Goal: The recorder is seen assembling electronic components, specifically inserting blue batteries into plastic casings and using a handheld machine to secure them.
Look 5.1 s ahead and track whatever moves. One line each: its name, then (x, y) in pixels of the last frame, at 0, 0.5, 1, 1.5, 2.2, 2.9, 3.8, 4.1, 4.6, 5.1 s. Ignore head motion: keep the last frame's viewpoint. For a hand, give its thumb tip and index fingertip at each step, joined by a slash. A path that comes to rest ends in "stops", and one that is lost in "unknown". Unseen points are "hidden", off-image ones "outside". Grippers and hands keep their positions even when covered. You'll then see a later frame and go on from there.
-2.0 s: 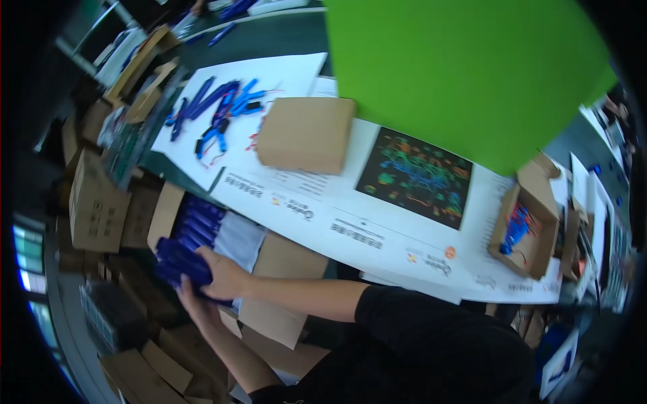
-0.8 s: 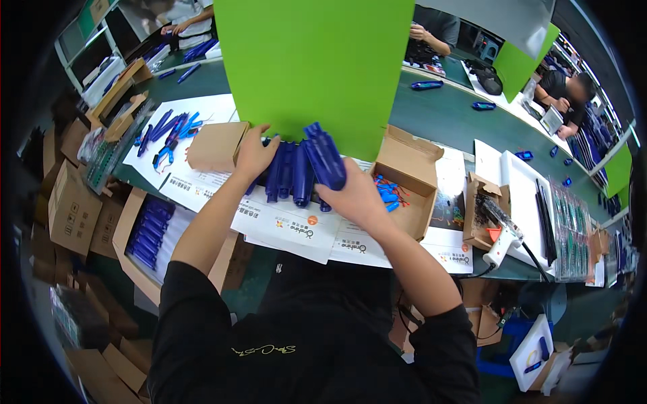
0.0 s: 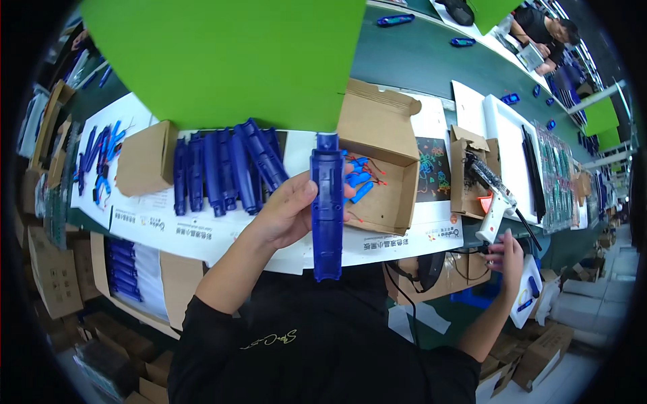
white hot glue gun: (498, 196) (513, 185) (551, 202) (583, 224) (506, 198) (491, 192) (497, 182) (503, 180) (513, 210) (501, 191)
blue plastic casing: (327, 207) (294, 196) (281, 190) (320, 178) (362, 178) (364, 179) (364, 184) (364, 183) (271, 174) (274, 190)
left hand: (308, 183)/(341, 168) (273, 168)/(301, 160) (257, 159)/(298, 153) (301, 137)/(347, 144) (345, 138)/(379, 149) (350, 139)/(383, 152) (354, 144)/(380, 175) (352, 145)/(376, 170) (248, 138)/(289, 131) (254, 156)/(295, 154)
right hand: (508, 229)/(498, 238) (504, 221)/(510, 218) (531, 233)/(535, 213) (561, 243)/(565, 217) (491, 238)/(481, 219) (476, 236)/(467, 218) (484, 219)/(474, 197) (490, 221)/(485, 185) (517, 218)/(502, 213) (497, 205)/(501, 220)

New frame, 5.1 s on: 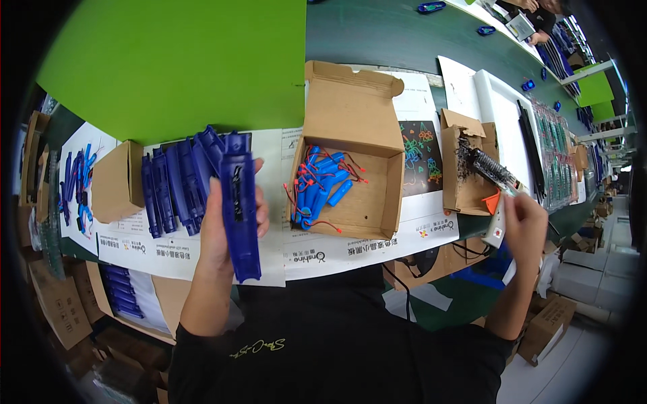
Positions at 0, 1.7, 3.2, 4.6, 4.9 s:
blue plastic casing: (240, 207) (330, 220) (336, 151) (407, 36) (407, 36)
blue plastic casing: (212, 151) (212, 151) (212, 151) (212, 151) (231, 194)
blue battery with red wires: hidden (388, 214) (335, 148) (404, 29) (404, 29)
left hand: (211, 174)/(259, 161) (334, 187)/(360, 190) (327, 163)/(311, 120) (196, 93)/(197, 83) (198, 175)/(224, 158)
right hand: (497, 199)/(502, 214) (391, 212)/(391, 187) (341, 173)/(339, 135) (284, 46)/(286, 32) (526, 160)/(523, 179)

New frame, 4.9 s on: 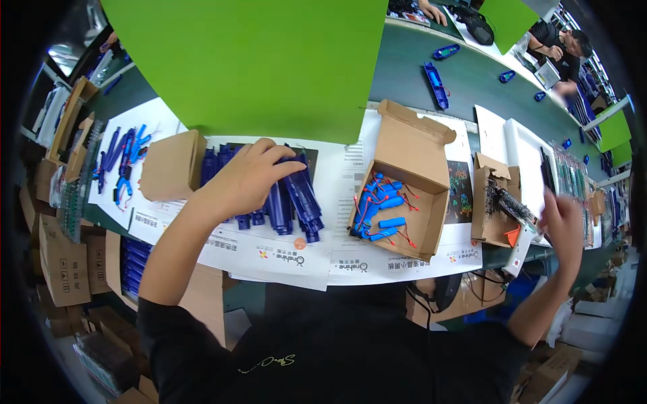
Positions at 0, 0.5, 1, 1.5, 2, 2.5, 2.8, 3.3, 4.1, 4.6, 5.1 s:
white hot glue gun: (522, 220) (524, 220) (571, 225) (530, 239) (502, 226) (504, 222) (503, 223) (505, 214) (523, 224) (516, 217) (516, 217)
blue plastic casing: (300, 194) (266, 154) (306, 195) (381, 195) (387, 199) (387, 194) (386, 194) (384, 198) (295, 182) (320, 195) (358, 203)
blue battery with red wires: hidden hidden hidden hidden hidden hidden hidden hidden (396, 216) (390, 217) (407, 205)
left hand: (269, 173)/(296, 163) (272, 174)/(272, 163) (290, 174)/(329, 198) (367, 172)/(400, 198) (372, 176)/(406, 200) (371, 169)/(401, 194) (370, 170)/(399, 199) (371, 174)/(401, 201) (277, 165)/(313, 184) (300, 176)/(339, 198) (336, 187)/(372, 209)
right hand: (539, 192)/(537, 209) (512, 236)/(513, 238) (551, 245)/(555, 234) (509, 281)/(510, 241) (474, 262)/(470, 248) (478, 265)/(475, 243) (478, 263)/(475, 241) (481, 250)/(478, 226) (523, 230)/(513, 236) (412, 228)/(404, 219) (410, 213)/(408, 184)

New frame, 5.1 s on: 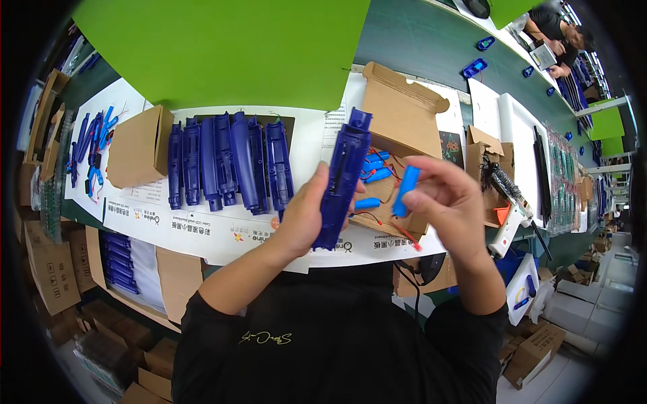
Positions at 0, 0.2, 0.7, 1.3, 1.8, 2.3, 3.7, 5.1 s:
white hot glue gun: (514, 204) (514, 204) (514, 204) (514, 204) (514, 204) hidden (514, 193) (493, 209)
blue plastic casing: (343, 180) (360, 179) (366, 181) (377, 184) (368, 173) (449, 49) (485, 64) (485, 64)
blue plastic casing: (280, 170) (280, 170) (280, 170) (280, 170) (280, 170) (280, 170) (317, 174) (369, 182)
blue battery with red wires: (405, 191) (382, 183) (386, 181) (384, 181) (367, 167) (457, 47) (487, 59) (487, 59)
left hand: (317, 162)/(359, 186) (334, 162)/(375, 181) (341, 162)/(374, 183) (349, 165)/(381, 187) (380, 182)/(386, 191) (307, 177)/(309, 142) (302, 153)/(339, 167) (354, 158)/(384, 175)
right hand: (405, 196)/(404, 161) (383, 187)/(384, 160) (388, 177)/(390, 158) (374, 175)/(382, 150) (428, 176)/(419, 149) (465, 46)/(454, 45) (500, 234)/(502, 209) (474, 263)/(462, 233)

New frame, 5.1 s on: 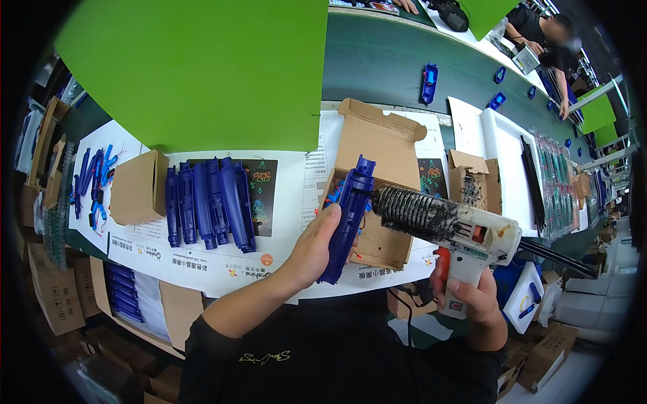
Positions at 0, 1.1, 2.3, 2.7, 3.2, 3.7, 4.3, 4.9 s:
white hot glue gun: (469, 234) (478, 212) (495, 225) stops
blue plastic casing: (347, 219) (336, 216) (273, 217) (329, 226) (348, 235) (349, 239) (340, 221) (372, 59)
blue battery with red wires: hidden hidden (370, 216) (384, 237) (345, 233) (344, 241) (335, 215) (375, 52)
left hand: (329, 199)/(360, 211) (306, 200)/(339, 204) (254, 205)/(292, 200) (313, 211)/(347, 217) (333, 220)/(358, 230) (345, 222)/(364, 225) (355, 220)/(364, 212) (246, 195)/(226, 196)
right hand: (451, 290)/(439, 261) (487, 265)/(477, 231) (387, 219)/(382, 195) (399, 229)/(393, 197) (350, 225)/(361, 201) (354, 218)/(357, 204) (362, 215)/(355, 186) (385, 51)/(389, 58)

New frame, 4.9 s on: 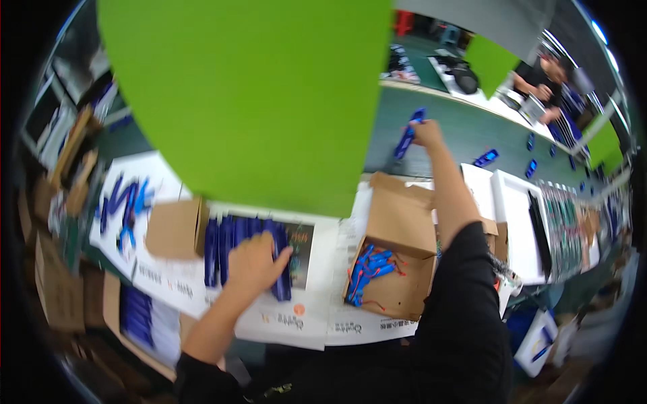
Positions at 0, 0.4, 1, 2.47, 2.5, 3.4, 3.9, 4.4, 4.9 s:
white hot glue gun: (504, 278) (504, 278) (504, 278) (482, 310) (481, 310) (473, 316) (475, 307) (477, 295) (524, 289)
blue plastic casing: (408, 135) (446, 165) stops
blue plastic casing: hidden hidden (260, 237) (373, 284) (373, 284) (377, 279) (378, 284) (374, 285) (265, 261)
blue battery with red wires: (411, 129) (447, 158) stops
left hand: (291, 248)/(272, 246) (280, 240)/(259, 246) (264, 242)/(249, 244) (364, 253)/(384, 268) (366, 254)/(385, 268) (370, 252)/(386, 261) (373, 257)/(388, 267) (371, 261)/(380, 270) (246, 234)/(278, 230)
right hand: (418, 124)/(421, 130) (449, 139)/(450, 143) (512, 302)/(506, 314) (463, 338)/(460, 322) (461, 338)/(458, 322) (452, 347)/(449, 327) (455, 339)/(454, 323) (461, 332)/(457, 305) (526, 296)/(516, 297)

